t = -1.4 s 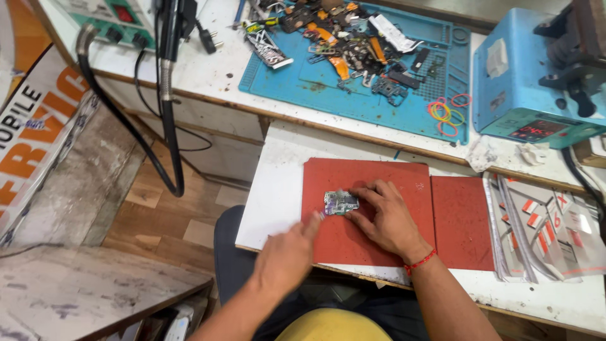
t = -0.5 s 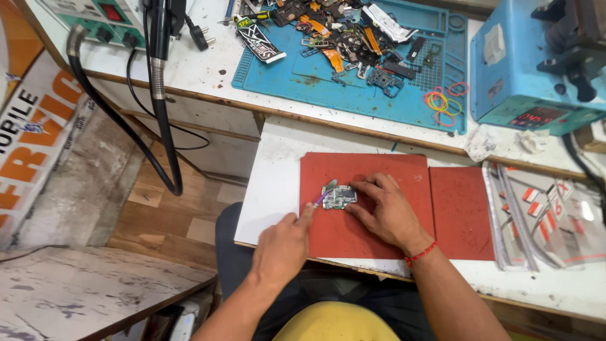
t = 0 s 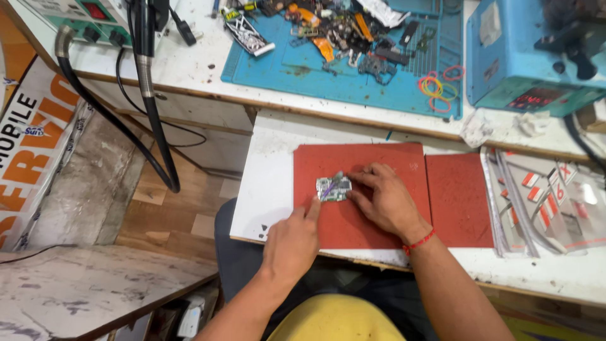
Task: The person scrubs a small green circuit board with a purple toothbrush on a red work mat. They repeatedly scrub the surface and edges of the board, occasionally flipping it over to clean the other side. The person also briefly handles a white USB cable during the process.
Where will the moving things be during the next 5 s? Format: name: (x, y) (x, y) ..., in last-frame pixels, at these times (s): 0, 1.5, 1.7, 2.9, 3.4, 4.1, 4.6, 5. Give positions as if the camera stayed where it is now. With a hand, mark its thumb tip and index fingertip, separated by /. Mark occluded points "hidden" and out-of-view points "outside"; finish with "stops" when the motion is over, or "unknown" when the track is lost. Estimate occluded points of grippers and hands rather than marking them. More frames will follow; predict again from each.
purple toothbrush: (320, 197) (322, 203) (315, 202) (305, 191) (306, 194) (302, 186) (307, 188) (299, 190)
left hand: (308, 230)/(314, 201) (297, 230)/(306, 200) (299, 226)/(305, 202) (288, 215)/(298, 192) (284, 221)/(298, 194) (288, 219)/(299, 192) (291, 218)/(302, 193) (282, 221)/(297, 195)

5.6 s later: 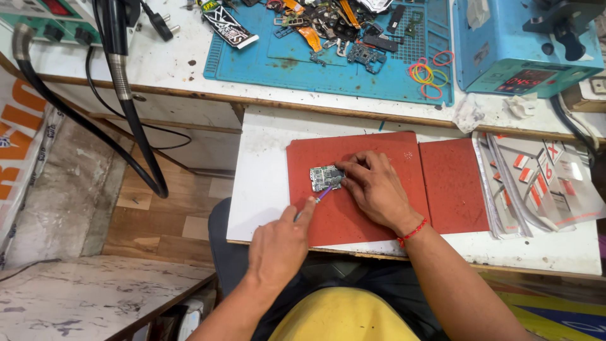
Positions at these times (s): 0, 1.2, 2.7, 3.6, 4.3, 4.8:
purple toothbrush: (318, 198) (312, 199) (296, 188) (308, 189) (315, 195) (310, 188)
right hand: (345, 183)/(339, 165) (346, 183)/(342, 166) (344, 185)/(339, 168) (345, 186)/(341, 167) (346, 186)/(343, 165) (346, 185)/(348, 155)

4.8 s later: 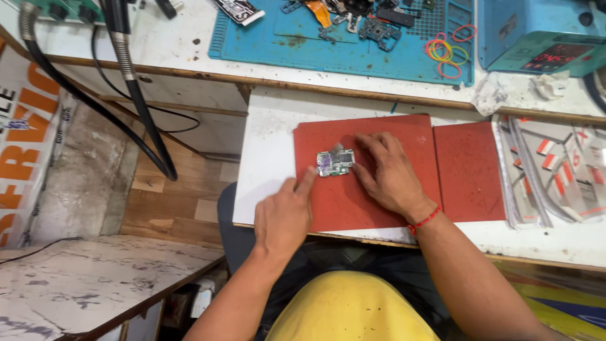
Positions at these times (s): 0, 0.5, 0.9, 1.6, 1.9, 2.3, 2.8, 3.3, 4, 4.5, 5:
purple toothbrush: (318, 169) (328, 153) (331, 154) (293, 169) (309, 179) (297, 166) (299, 166) (303, 170) (300, 168) (307, 171) (317, 176)
left hand: (301, 198)/(312, 169) (295, 162)/(318, 150) (293, 156)/(320, 149) (271, 192)/(284, 170) (291, 203)/(303, 178) (283, 190)/(289, 169) (287, 192)/(294, 169) (285, 200)/(297, 171) (282, 197)/(294, 171) (288, 202)/(299, 173) (291, 204)/(307, 175)
right hand: (356, 165)/(358, 134) (356, 166)/(362, 133) (353, 166)/(359, 132) (359, 168)/(351, 150) (344, 176)/(341, 149) (344, 176)/(342, 149) (345, 175)/(343, 149) (343, 174)/(342, 149) (343, 174)/(342, 150) (347, 174)/(344, 149) (352, 168)/(346, 150)

